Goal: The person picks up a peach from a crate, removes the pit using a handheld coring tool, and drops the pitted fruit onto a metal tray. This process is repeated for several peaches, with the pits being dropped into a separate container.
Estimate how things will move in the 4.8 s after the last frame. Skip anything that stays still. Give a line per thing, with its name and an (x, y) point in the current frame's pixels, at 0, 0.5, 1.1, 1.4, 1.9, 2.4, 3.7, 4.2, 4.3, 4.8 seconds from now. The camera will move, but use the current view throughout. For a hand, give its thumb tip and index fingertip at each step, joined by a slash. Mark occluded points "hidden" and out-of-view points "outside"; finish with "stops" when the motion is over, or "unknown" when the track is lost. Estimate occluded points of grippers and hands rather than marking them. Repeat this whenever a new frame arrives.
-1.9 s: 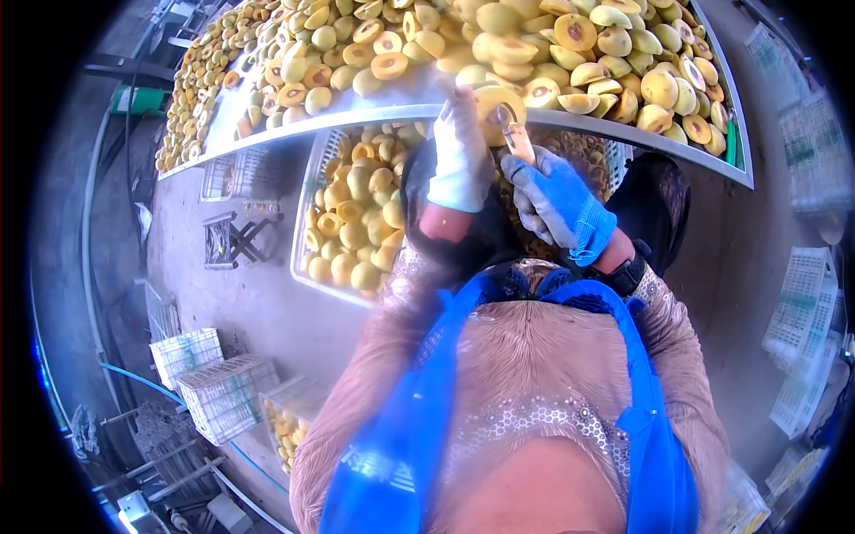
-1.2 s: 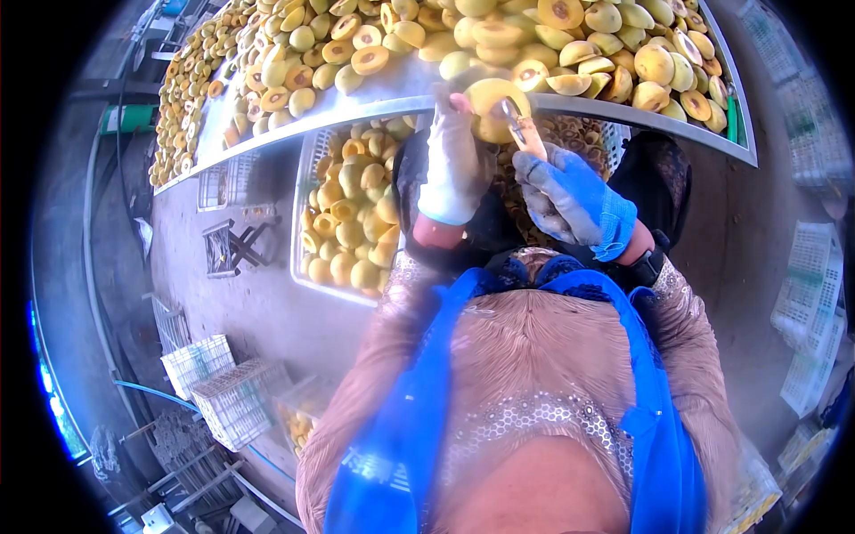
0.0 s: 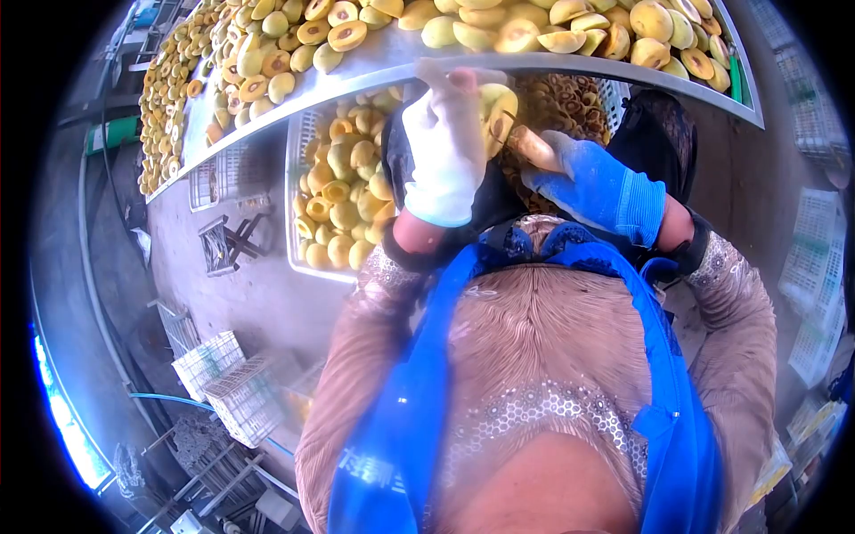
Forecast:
wooden-handled coring tool: (530, 146) (532, 154) (522, 127) (521, 136) (534, 130) (527, 139) (530, 154) (524, 134) (518, 135) (549, 115)
yellow peach half: (494, 119) (500, 131) (493, 105) (503, 110) (516, 105) (518, 118) hidden hidden hidden hidden
yellow peach half: (440, 32) (440, 32) (440, 32) (440, 32) (440, 32) (440, 32) (440, 32) (440, 32) (440, 32) (411, 17)
left hand: (451, 62)/(502, 82) (492, 81)/(504, 87) (443, 73)/(475, 76) (488, 65)/(517, 78) (501, 61)/(517, 74) (514, 78)/(523, 94) (367, 112)/(357, 106) (370, 64)/(360, 50) (418, 44)/(415, 23) (392, 9)/outside
right hand: (530, 181)/(532, 156) (529, 188)/(536, 162) (512, 157)/(512, 158) (506, 162)/(519, 171) (519, 158)/(540, 177) (529, 155)/(541, 174) (532, 170)/(544, 182) (527, 152)/(539, 163) (522, 153)/(535, 163) (545, 134)/(559, 150)

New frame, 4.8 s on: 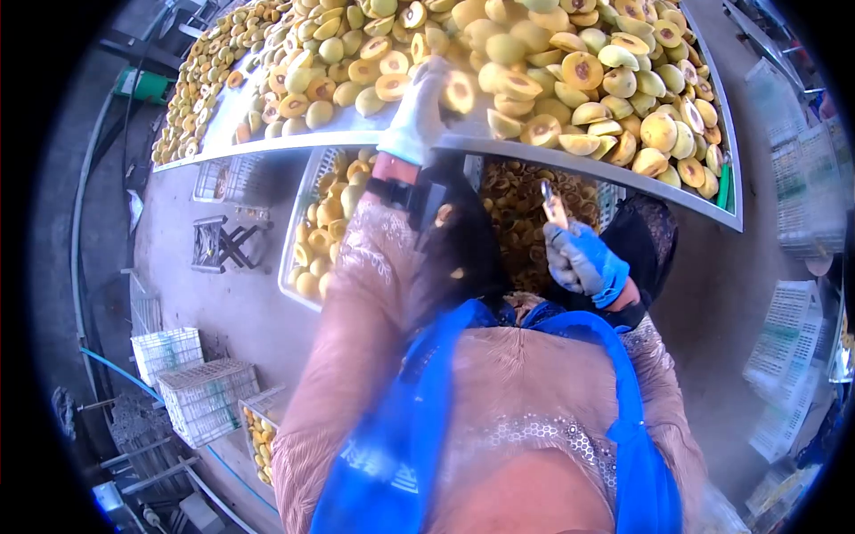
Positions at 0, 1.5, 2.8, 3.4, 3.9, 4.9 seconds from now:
wooden-handled coring tool: (554, 211) (522, 217) (521, 229) (486, 235) (511, 229) (540, 207)
yellow peach half: (458, 92) (506, 189) (511, 203) (494, 209) hidden hidden
yellow peach half: hidden hidden hidden (454, 89) (454, 89) (414, 89)
left hand: (448, 83)/(457, 75) (485, 134)/(505, 160) (503, 160)/(522, 179) (482, 179)/(506, 193) (395, 168)/(385, 156) (414, 77)/(399, 70)
right hand: (548, 227)/(556, 242) (510, 241)/(511, 216) (507, 249)/(515, 259) (492, 244)/(502, 268) (511, 244)/(519, 256) (537, 220)/(534, 229)

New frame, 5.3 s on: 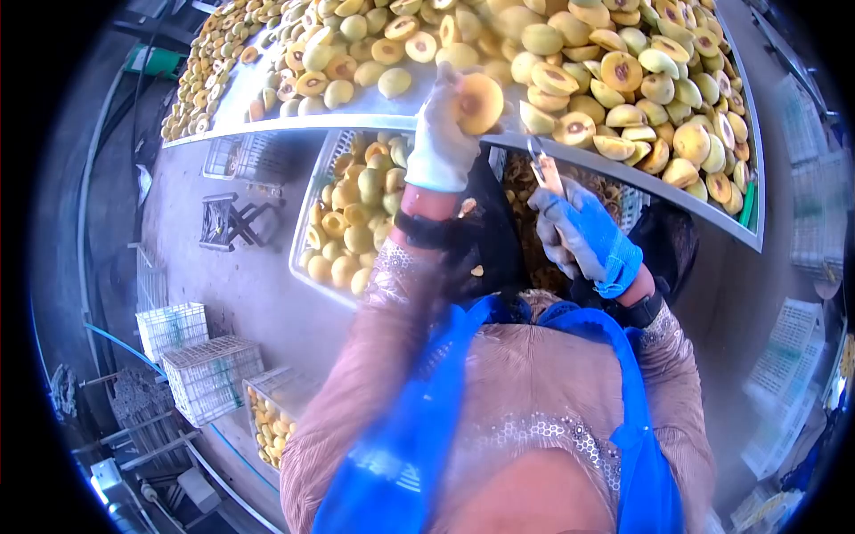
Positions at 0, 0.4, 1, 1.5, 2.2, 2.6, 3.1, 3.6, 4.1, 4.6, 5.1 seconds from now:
wooden-handled coring tool: (548, 172) (536, 182) (526, 217) (557, 225) (557, 218) (561, 205) (545, 178) (553, 189) (563, 203) (567, 202) (576, 203)
yellow peach half: (477, 104) (520, 152) (537, 183) hidden hidden hidden hidden hidden hidden hidden hidden
yellow peach half: (457, 57) (457, 57) (457, 57) (457, 57) (468, 61) (441, 69) (502, 142) (531, 159) (546, 173) (551, 171) (559, 173)
left hand: (453, 82)/(475, 72) (497, 106)/(513, 119) (523, 133)/(536, 131) (353, 155)/(342, 147) (467, 58)/(452, 39) (412, 51)/(440, 46) (482, 115)/(506, 111) (497, 126)/(524, 128) (539, 147)/(546, 145) (542, 140)/(549, 143) (553, 136)/(566, 154)
right hand: (543, 190)/(538, 205) (523, 200)/(517, 205) (536, 219)/(535, 247) (556, 241)/(558, 252) (554, 231)/(560, 243) (557, 221)/(559, 236) (533, 196)/(535, 211) (537, 200)/(535, 217) (550, 225)/(548, 233) (550, 222)/(548, 229) (558, 220)/(557, 234)

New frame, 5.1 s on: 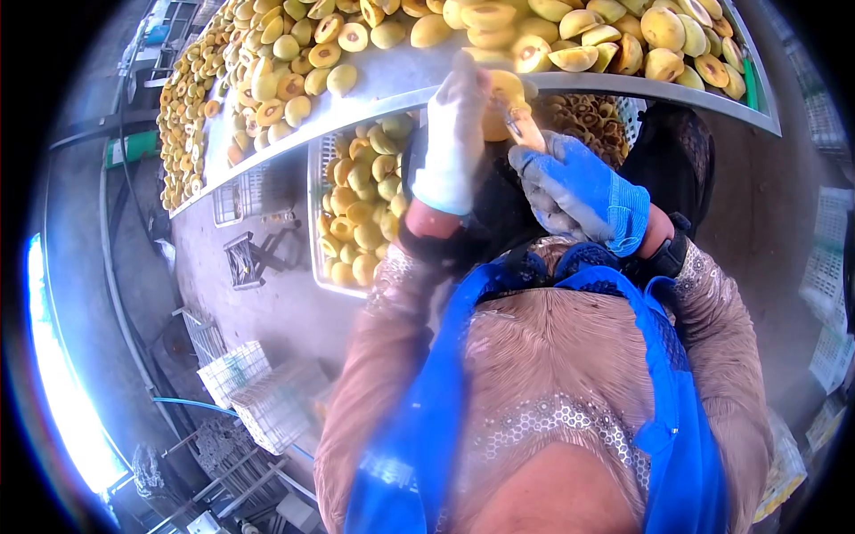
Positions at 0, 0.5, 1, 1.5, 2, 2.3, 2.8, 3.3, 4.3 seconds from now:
wooden-handled coring tool: (525, 129) (529, 139) (529, 146) (516, 170) (492, 183) (480, 183) (479, 183) (490, 186) (542, 171)
yellow peach half: (501, 104) (501, 100) (527, 109) (517, 129) (498, 139) (485, 146) (484, 142) (491, 138) hidden
left hand: (475, 68)/(506, 82) (487, 83)/(493, 83) (506, 96)/(507, 85) (474, 99)/(501, 108) (450, 116)/(476, 117) (446, 134)/(468, 123) (424, 117)/(458, 129) (437, 123)/(463, 115) (398, 144)/(390, 137)
right hand: (509, 156)/(518, 171) (519, 167)/(537, 191) (539, 161)/(545, 186) (527, 173)/(530, 201) (496, 195)/(509, 211) (488, 197)/(499, 215) (488, 193)/(505, 215) (496, 215)/(511, 224) (542, 186)/(554, 192)

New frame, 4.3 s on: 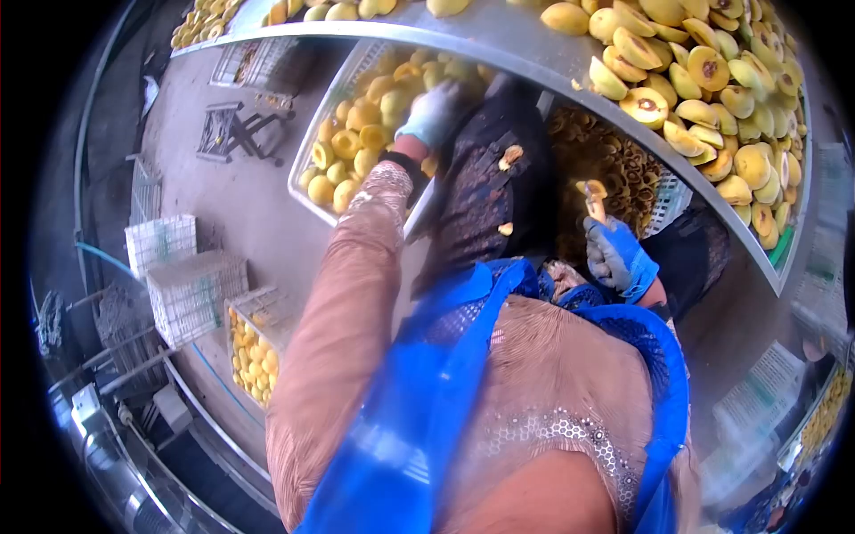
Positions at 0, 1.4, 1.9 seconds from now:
wooden-handled coring tool: (594, 208) (677, 182) (714, 163)
yellow peach half: (607, 79) (630, 93) (650, 117)
left hand: (464, 95)/(458, 83) (648, 99)/(636, 71) (645, 98)/(658, 81)
right hand: (587, 221)/(593, 232) (656, 201)/(648, 206) (682, 166)/(683, 160)

